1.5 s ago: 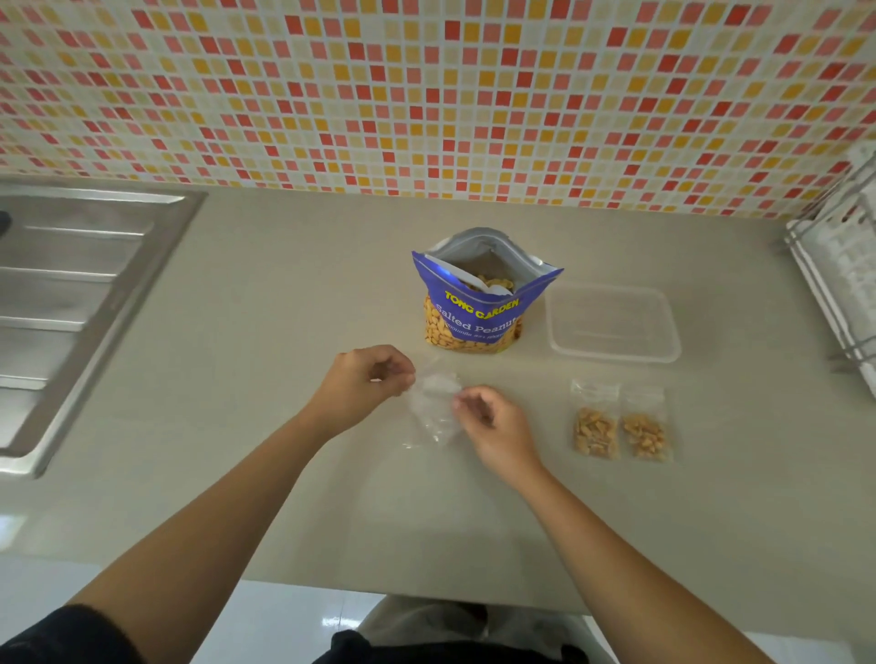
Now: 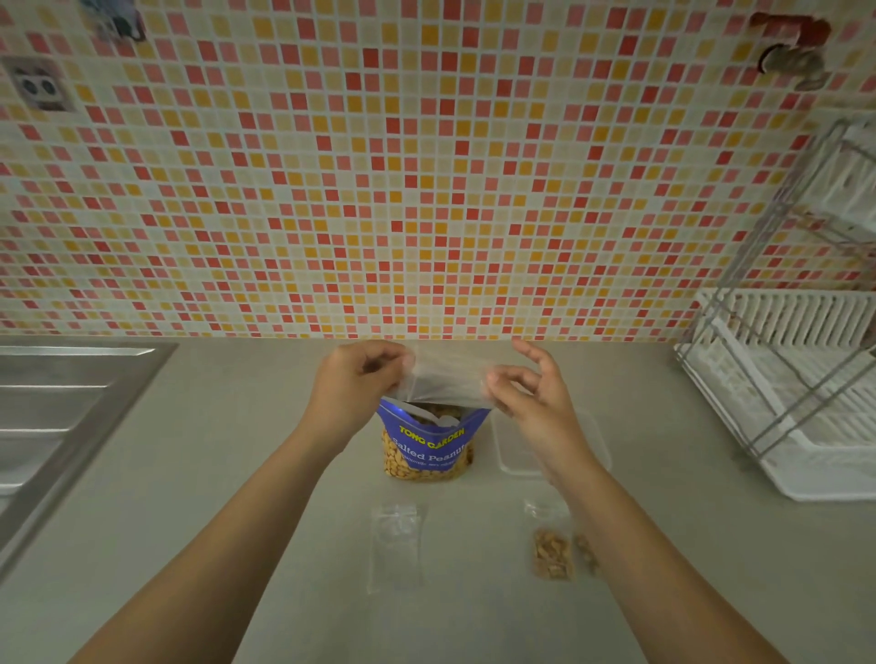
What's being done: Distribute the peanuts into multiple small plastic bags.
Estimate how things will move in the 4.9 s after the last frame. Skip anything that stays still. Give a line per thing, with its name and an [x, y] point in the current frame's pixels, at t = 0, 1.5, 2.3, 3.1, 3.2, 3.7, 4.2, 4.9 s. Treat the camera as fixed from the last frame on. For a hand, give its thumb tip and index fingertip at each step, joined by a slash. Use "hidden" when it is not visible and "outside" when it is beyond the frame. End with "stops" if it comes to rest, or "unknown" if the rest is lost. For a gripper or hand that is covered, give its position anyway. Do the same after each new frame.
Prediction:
white plastic spoon: [420, 412] [420, 412] [426, 408] [417, 405] [416, 404] [411, 402] [398, 384] [404, 332]
small clear zip bag: [449, 376] [475, 387] [480, 391] [482, 393] [481, 392] [483, 391] [490, 383] [456, 381]
left hand: [399, 359]/[413, 357] [391, 383]/[373, 382] [408, 383]/[400, 381] [410, 380]/[404, 386] [402, 377]/[400, 389] [392, 365]/[395, 378] [350, 346]/[359, 355] [380, 286]/[386, 307]
right hand: [487, 374]/[506, 340] [442, 400]/[463, 364] [452, 394]/[472, 376] [454, 393]/[472, 376] [455, 392]/[473, 376] [455, 390]/[473, 374] [461, 392]/[479, 360] [422, 387]/[445, 358]

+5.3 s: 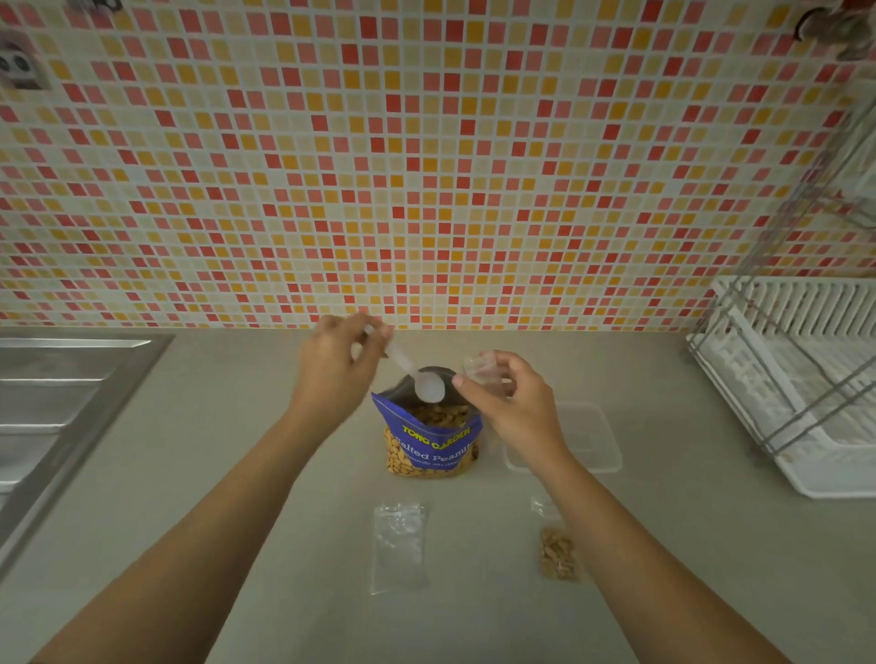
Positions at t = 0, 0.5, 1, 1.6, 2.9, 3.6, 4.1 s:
white plastic spoon: [408, 366] [423, 402] [428, 391] [381, 360] [384, 393] stops
small clear zip bag: [485, 375] [494, 394] [499, 390] [473, 399] [504, 432] [520, 525] [523, 539]
left hand: [392, 330]/[391, 345] [396, 367]/[405, 389] [375, 358]/[389, 371] [322, 322]/[335, 332] [437, 410]/[440, 393] [510, 549]/[501, 530] [511, 560]/[503, 536]
right hand: [455, 379]/[481, 353] [462, 385]/[485, 367] [471, 379]/[488, 363] [443, 410]/[465, 369] [490, 389]/[516, 413] [531, 499]/[531, 495] [535, 512]/[533, 490]

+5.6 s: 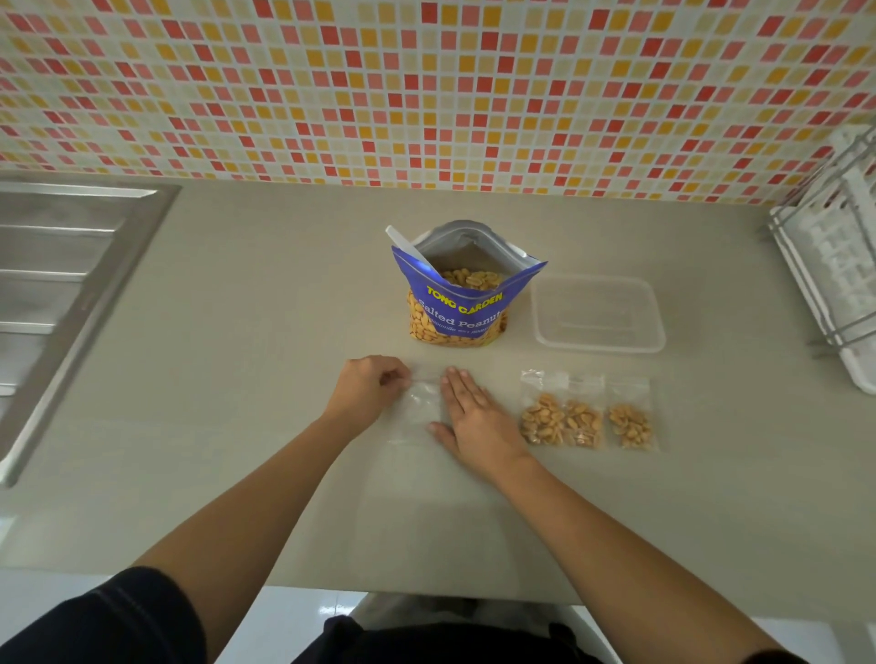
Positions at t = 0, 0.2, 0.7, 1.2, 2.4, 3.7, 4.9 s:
small clear zip bag: [422, 403] [413, 399] [425, 385] [498, 303] [522, 235] [524, 242] [492, 223]
left hand: [399, 384]/[403, 381] [389, 378]/[391, 375] [396, 361]/[399, 357] [447, 280]/[465, 282] [470, 222]/[483, 223] [485, 227]/[482, 197] [437, 208]/[447, 197]
right hand: [434, 428]/[452, 410] [431, 418]/[445, 377] [426, 400]/[436, 377] [517, 298]/[522, 290] [555, 244]/[587, 173] [477, 260]/[502, 185] [538, 216]/[571, 154]

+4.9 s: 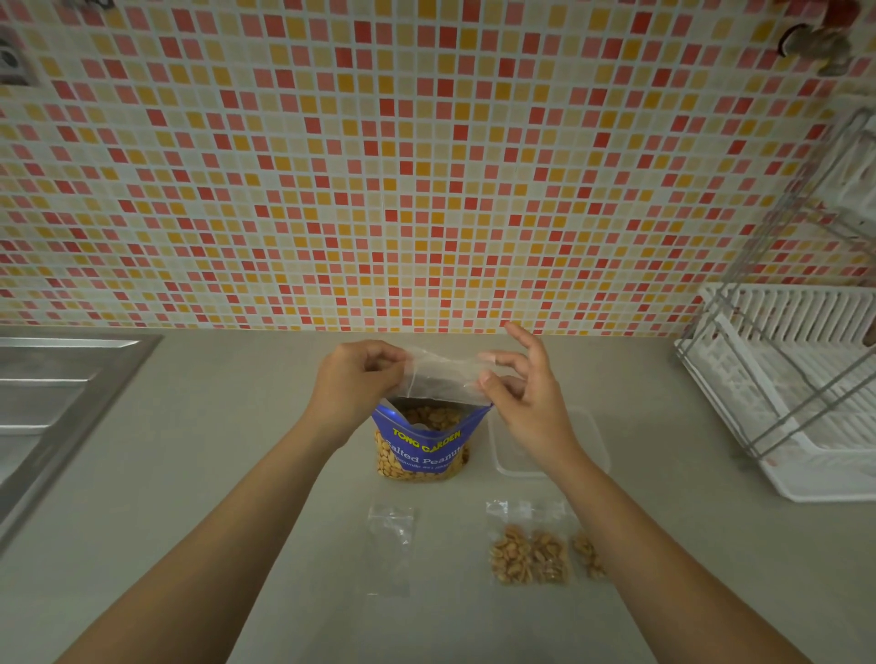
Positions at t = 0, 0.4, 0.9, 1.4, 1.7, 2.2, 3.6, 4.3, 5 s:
white plastic spoon: hidden hidden hidden hidden [383, 401] [420, 395] [428, 399] [415, 402] [402, 405]
small clear zip bag: [445, 378] [442, 383] [445, 392] [457, 386] [463, 388] [482, 383] [490, 396] stops
left hand: [400, 365]/[408, 355] [402, 369]/[408, 363] [420, 372]/[397, 349] [411, 349]/[395, 342] [382, 383]/[375, 380] [407, 367]/[411, 369] [412, 372]/[413, 379] [399, 381]/[401, 380] [379, 383]/[395, 394]
right hand: [481, 370]/[501, 324] [429, 410]/[453, 345] [416, 415]/[439, 353] [426, 399]/[444, 360] [430, 399]/[454, 357] [456, 386]/[476, 364] [472, 387]/[470, 393] stops

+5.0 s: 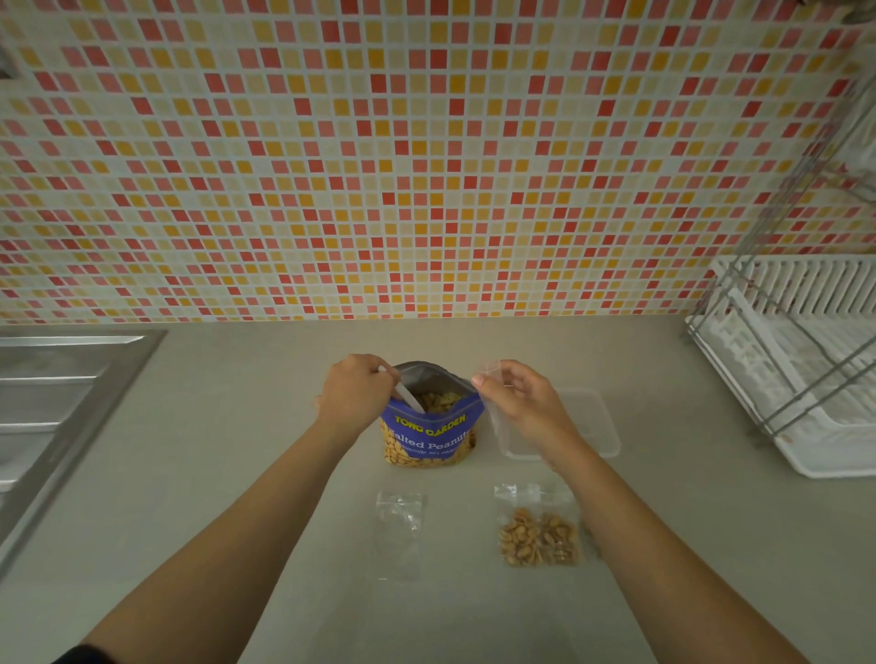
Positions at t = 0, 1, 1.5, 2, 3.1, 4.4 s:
white plastic spoon: [405, 393] [376, 374] [375, 341] [391, 299] [404, 392] [379, 343]
small clear zip bag: [498, 383] [482, 379] [453, 382] [454, 365] [484, 375] [474, 384]
left hand: [381, 371]/[398, 381] [327, 345]/[336, 348] [325, 302]/[332, 307] [354, 248]/[368, 265] [392, 367]/[398, 379] [316, 313]/[326, 315]
right hand: [474, 375]/[476, 373] [449, 396]/[467, 353] [423, 400]/[445, 355] [423, 370]/[447, 341] [456, 368]/[473, 351] [450, 394]/[473, 349]

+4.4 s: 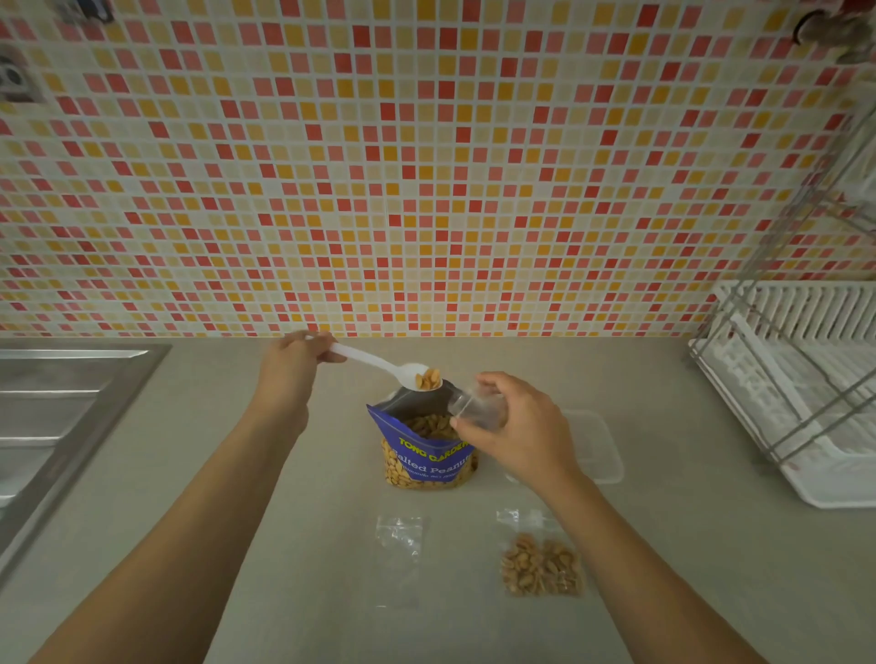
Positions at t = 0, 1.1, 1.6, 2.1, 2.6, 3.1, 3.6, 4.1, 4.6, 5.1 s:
white plastic spoon: [383, 364] [395, 405] [384, 400] [384, 400] [384, 400] [384, 400] [384, 400] [384, 400] [384, 400] hidden
small clear zip bag: [478, 408] [495, 448] [518, 541] [491, 565] [484, 562] [476, 563] [467, 565] stops
small clear zip bag: [398, 560] [398, 560] [398, 560] [398, 560] [398, 560] [398, 560] [394, 561] [403, 501] [453, 451] [457, 433]
left hand: [321, 334]/[331, 336] [390, 385]/[383, 380] [497, 525]/[494, 499] [476, 573]/[476, 569] [477, 580]/[471, 544] [374, 538]/[381, 507] [381, 542]/[381, 529] [384, 493]/[364, 495] [407, 433]/[401, 407] [409, 416]/[401, 387]
right hand: [453, 417]/[476, 372] [457, 382]/[490, 385] [468, 445]/[506, 453] [494, 519]/[494, 503] [491, 525]/[489, 511] [410, 554]/[419, 517] [396, 565]/[415, 525] [418, 490]/[434, 473] [477, 438]/[494, 402] [486, 424]/[503, 374]

